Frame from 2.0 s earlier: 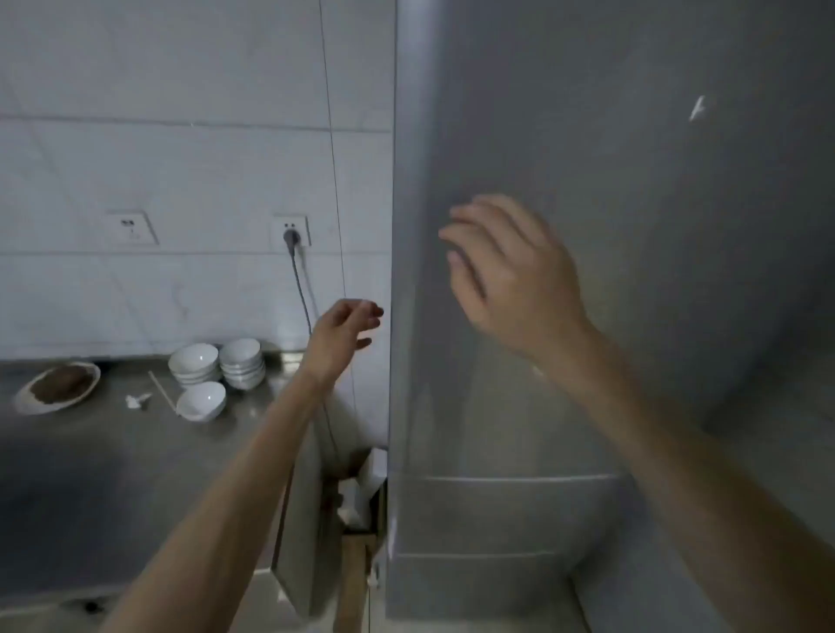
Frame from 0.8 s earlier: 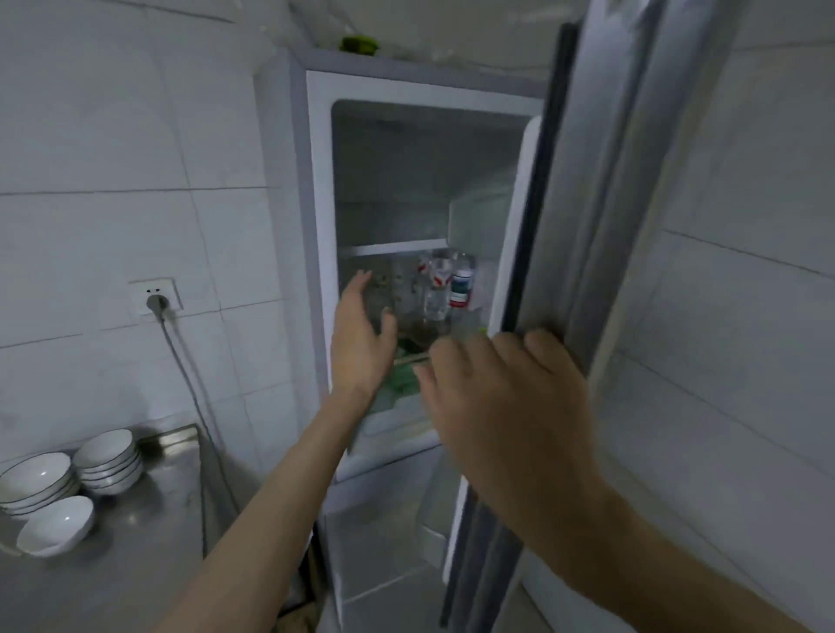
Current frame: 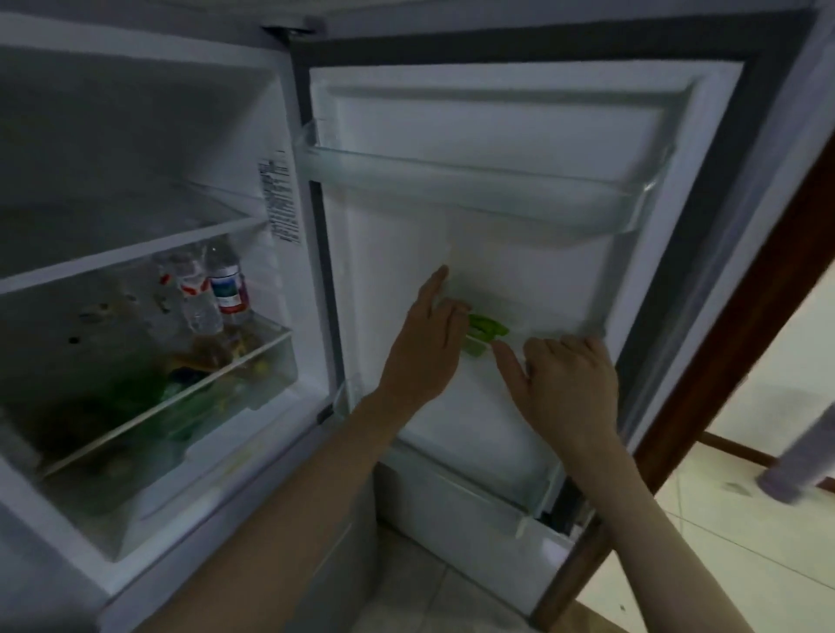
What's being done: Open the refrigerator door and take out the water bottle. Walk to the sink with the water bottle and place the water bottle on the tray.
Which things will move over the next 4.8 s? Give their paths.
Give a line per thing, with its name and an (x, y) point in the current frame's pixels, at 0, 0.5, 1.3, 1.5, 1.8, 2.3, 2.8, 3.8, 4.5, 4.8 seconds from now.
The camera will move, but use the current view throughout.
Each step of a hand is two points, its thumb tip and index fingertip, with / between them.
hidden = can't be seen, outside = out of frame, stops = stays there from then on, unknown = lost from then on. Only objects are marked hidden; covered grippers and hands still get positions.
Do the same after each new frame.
silver refrigerator door: (496, 287) (418, 260) (418, 260) (418, 260) (418, 260) (418, 260) hidden hidden hidden hidden
clear water bottle with white cap: (196, 292) (196, 292) (198, 290) (193, 291) (188, 312) (156, 522) outside hidden hidden hidden
left hand: (458, 310)/(462, 305) (266, 314)/(265, 312) (220, 267)/(176, 278) (220, 278)/(180, 281) (220, 296)/(182, 289) (191, 496)/(140, 500) outside unknown
right hand: (507, 338)/(539, 380) (334, 310)/(332, 281) (339, 252)/(333, 215) (340, 252)/(332, 214) (341, 255)/(336, 219) (304, 537)/(290, 528) outside unknown

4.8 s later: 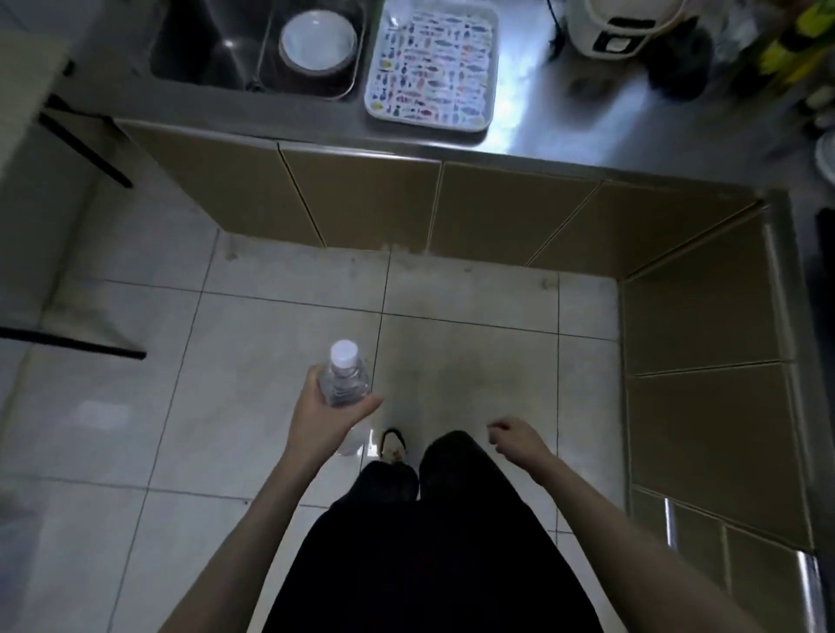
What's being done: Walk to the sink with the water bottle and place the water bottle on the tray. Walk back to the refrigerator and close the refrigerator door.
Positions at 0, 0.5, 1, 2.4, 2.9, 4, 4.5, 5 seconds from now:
clear water bottle with white cap: (347, 398) (368, 160) (391, 12) outside outside hidden hidden hidden
left hand: (379, 397)/(347, 371) (399, 152)/(368, 147) (419, 11)/outside outside outside (588, 307)/(574, 302) (690, 544)/(686, 542) outside
right hand: (497, 437)/(497, 446) (508, 297)/(506, 298) (477, 118)/(471, 130) (485, 154)/(478, 159) (485, 181)/(485, 178) (541, 439)/(527, 431) outside outside

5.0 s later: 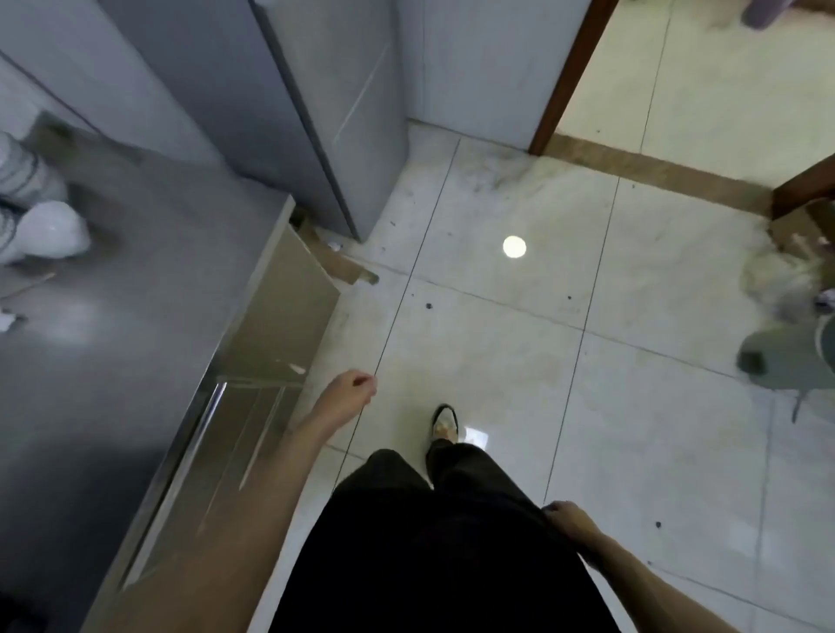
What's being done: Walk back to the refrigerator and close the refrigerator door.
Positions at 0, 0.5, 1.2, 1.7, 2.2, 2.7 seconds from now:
left hand: (375, 385)/(377, 393) (369, 304)/(367, 307) outside outside outside outside
right hand: (547, 519)/(549, 536) (553, 211)/(544, 218) (635, 65)/(634, 68) outside outside outside

